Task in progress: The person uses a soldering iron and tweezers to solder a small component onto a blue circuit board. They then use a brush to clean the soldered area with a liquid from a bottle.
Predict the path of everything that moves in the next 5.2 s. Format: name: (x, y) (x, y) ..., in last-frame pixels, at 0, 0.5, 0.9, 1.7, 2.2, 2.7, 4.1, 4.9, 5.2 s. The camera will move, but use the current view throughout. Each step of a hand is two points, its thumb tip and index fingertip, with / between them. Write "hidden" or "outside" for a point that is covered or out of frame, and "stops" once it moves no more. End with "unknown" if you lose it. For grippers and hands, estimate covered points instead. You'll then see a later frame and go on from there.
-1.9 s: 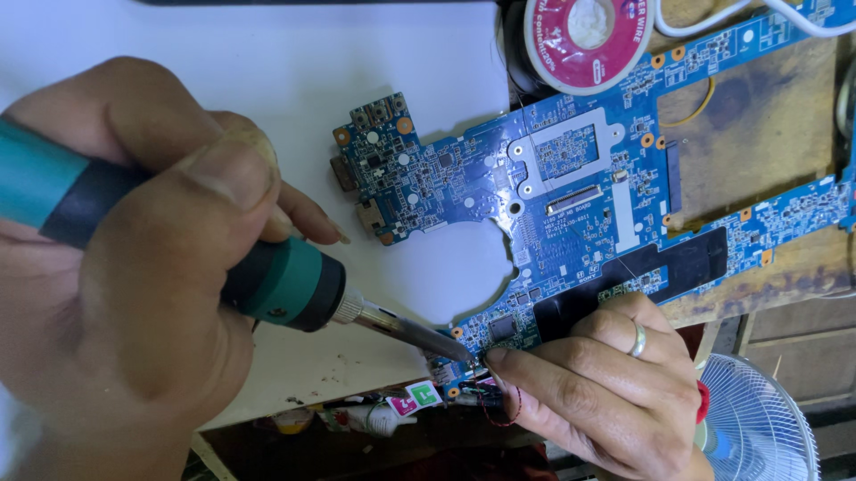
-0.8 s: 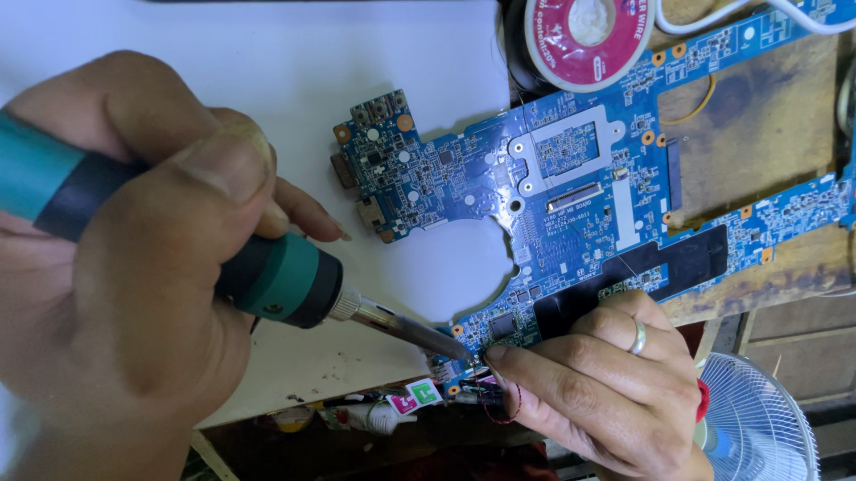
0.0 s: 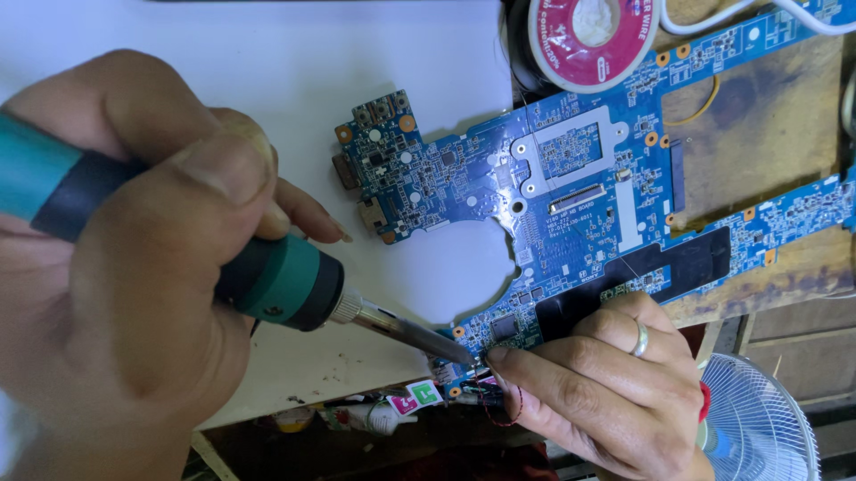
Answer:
teal and black soldering iron: (274, 279) (280, 280) (279, 278) (282, 281) (280, 278) (261, 257) (228, 222) (224, 232) (202, 239)
thin red wire: (507, 412) (510, 411) (509, 412) (510, 412) (508, 409) (517, 405) (536, 408) stops
left hand: (221, 152)/(235, 219) (225, 167)/(241, 224) (223, 156)/(238, 221) (231, 172)/(243, 223) (218, 165)/(237, 220) (173, 140)/(190, 196) (140, 152)/(155, 171) (102, 171)/(136, 187) (90, 180)/(126, 190)
right hand: (490, 378)/(502, 345) (492, 377)/(504, 347) (492, 380)/(503, 347) (492, 379)/(504, 347) (490, 380)/(501, 347) (502, 369)/(519, 345) (590, 365)/(608, 348) (577, 315)/(603, 318) (543, 324)/(562, 321)

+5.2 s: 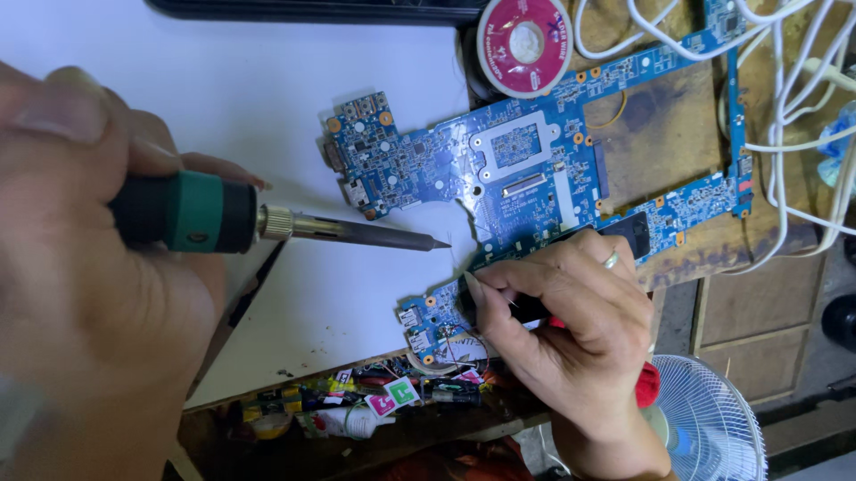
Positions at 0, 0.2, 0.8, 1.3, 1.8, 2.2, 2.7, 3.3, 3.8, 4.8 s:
teal and black soldering iron: (194, 211) (212, 206) (220, 199) (218, 201) (206, 200) (195, 206) (187, 209) (222, 259) (252, 264) (254, 262)
thin red wire: (472, 342) (472, 342) (472, 342) (472, 342) (472, 342) (472, 342) (466, 363) (474, 362) stops
left hand: (113, 160)/(138, 171) (111, 153)/(138, 168) (89, 146)/(119, 161) (102, 150)/(131, 165) (106, 150)/(134, 164) (107, 157)/(136, 170) (106, 154)/(141, 167) (145, 167)/(165, 187) (198, 173)/(228, 221) (213, 178)/(236, 210)
right hand: (479, 284)/(491, 276) (481, 284)/(493, 276) (479, 282)/(492, 274) (545, 245)/(569, 233) (551, 290)/(583, 263) (483, 366)/(489, 340) (465, 364)/(481, 330) (466, 359)/(478, 326) (467, 356)/(471, 325) (470, 357)/(471, 321)

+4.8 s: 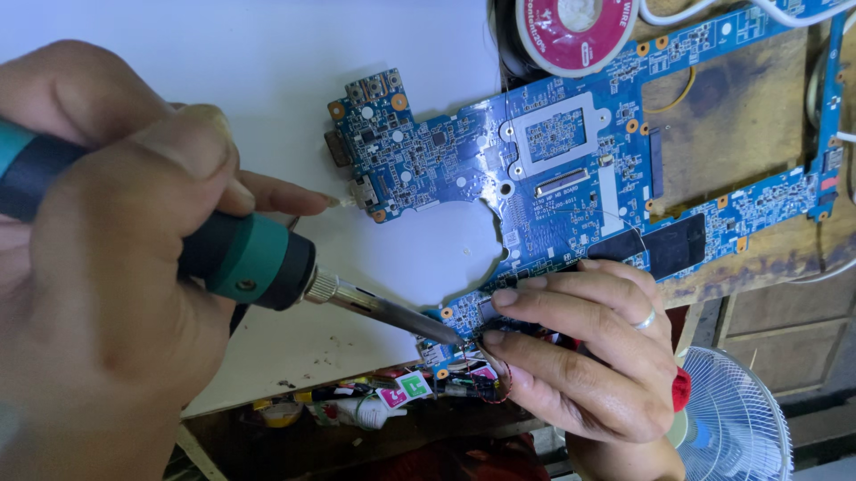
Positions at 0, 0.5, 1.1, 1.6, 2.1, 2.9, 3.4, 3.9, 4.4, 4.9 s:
teal and black soldering iron: (249, 258) (245, 253) (245, 237) (228, 217) (208, 230) (223, 223) (209, 213) (199, 199) (178, 194) (213, 191)
thin red wire: (502, 373) (502, 371) (497, 345) stops
left hand: (198, 155)/(228, 195) (186, 147)/(221, 195) (187, 134)/(230, 181) (168, 141)/(186, 162) (102, 126)/(119, 140) (114, 120)/(149, 180) (95, 112)/(128, 177) (85, 132)/(127, 164) (87, 150)/(135, 187) (90, 151)/(137, 187)
right hand: (491, 366)/(495, 326) (488, 361)/(497, 324) (475, 399)/(505, 372) (606, 294)/(658, 246) (575, 290)/(619, 247) (600, 291)/(612, 271) (576, 284)/(597, 274) (527, 277)/(533, 255) (512, 276)/(527, 230) (505, 278)/(526, 195)

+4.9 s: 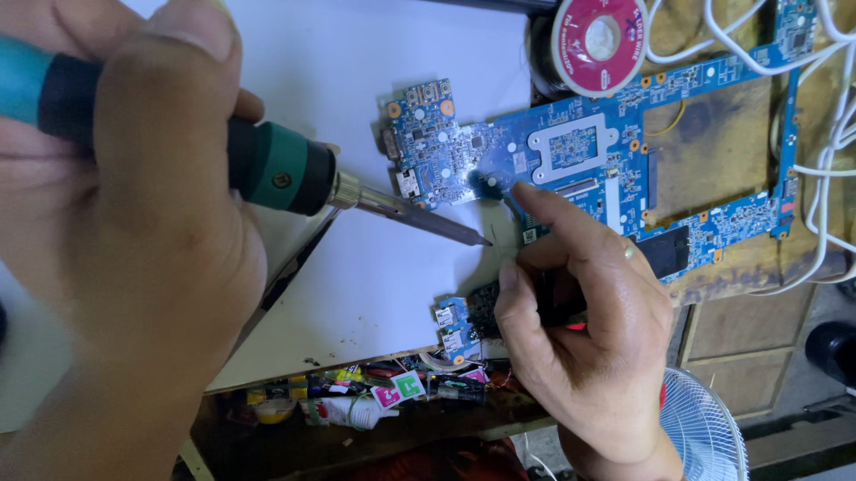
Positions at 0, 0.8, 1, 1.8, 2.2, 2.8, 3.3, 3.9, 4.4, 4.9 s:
teal and black soldering iron: (278, 167) (289, 160) (286, 161) (283, 167) (267, 159) (268, 162) (289, 219) (308, 226) (307, 222) (306, 218)
thin red wire: (501, 337) (501, 337) (501, 337) (501, 337) (503, 348) (501, 349) (498, 368) hidden hidden hidden
left hand: (190, 122)/(217, 158) (185, 129)/(212, 172) (187, 131)/(214, 173) (190, 134)/(209, 179) (190, 133)/(212, 184) (203, 124)/(220, 178) (246, 113)/(253, 169) (275, 107)/(267, 192) (270, 120)/(269, 182) (273, 106)/(272, 173)
right hand: (514, 268)/(537, 192) (513, 262)/(536, 193) (510, 262)/(534, 196) (558, 345)/(593, 315) (496, 349)/(517, 323) (501, 341)/(514, 315) (472, 370)/(490, 341) (490, 330)/(503, 322) (490, 322)/(504, 318) (490, 321)/(505, 316)

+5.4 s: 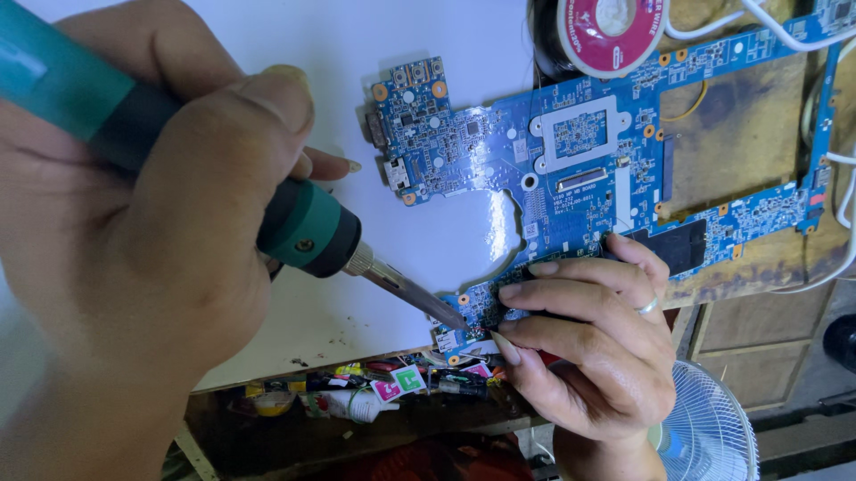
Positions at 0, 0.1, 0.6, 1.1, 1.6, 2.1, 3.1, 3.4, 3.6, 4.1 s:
teal and black soldering iron: (302, 226) (302, 224) (302, 221) (298, 221) (310, 232) (294, 224) outside outside outside hidden
left hand: (260, 98)/(261, 172) (261, 98)/(263, 174) (258, 97)/(261, 161) (251, 101)/(252, 157) (263, 110)/(266, 186) (246, 110)/(256, 161) (4, 128)/(59, 154) outside outside unknown
right hand: (499, 327)/(514, 321) (499, 327)/(514, 321) (500, 327)/(515, 324) (500, 328)/(515, 325) (499, 326)/(514, 322) (508, 338)/(522, 323) (514, 350)/(534, 331) (558, 344)/(573, 344) (585, 351)/(597, 351) (593, 367)/(599, 369)

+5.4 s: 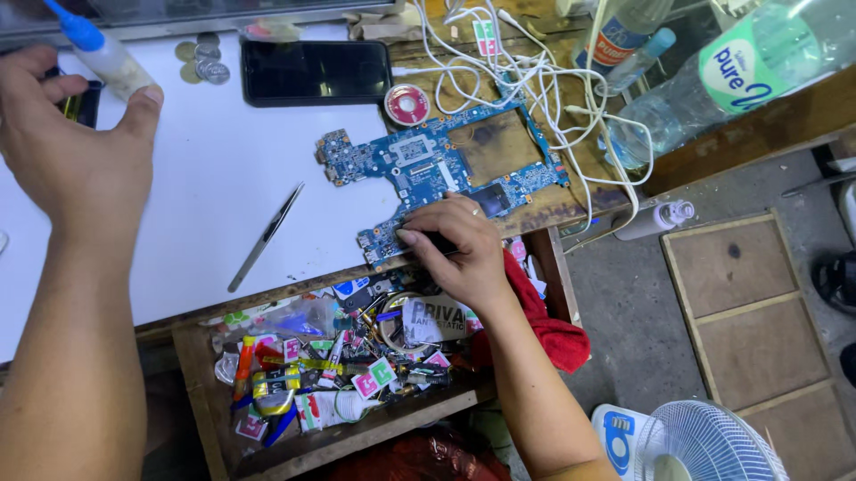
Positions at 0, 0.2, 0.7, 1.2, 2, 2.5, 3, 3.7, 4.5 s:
small squeeze bottle with blue nozzle: (114, 64) (118, 62) (246, 201) (310, 258) (310, 258) (111, 168) (113, 190) stops
small yellow-green brush: (318, 365) (318, 365) (318, 365) (318, 365) (318, 365) (318, 365) (322, 357) (336, 236) (349, 251)
left hand: (143, 124)/(62, 77) (151, 112)/(88, 78) (253, 209)/(235, 165) (281, 272)/(299, 229) (275, 265)/(292, 230) (138, 198)/(79, 175) (310, 374)/(318, 348) (336, 235)/(316, 227) (332, 236)/(314, 233)
right hand: (407, 234)/(413, 230) (405, 234)/(410, 230) (396, 240)/(405, 227) (391, 232)/(407, 226) (387, 229)/(406, 221) (388, 209)/(402, 205) (388, 224)/(398, 219) stops

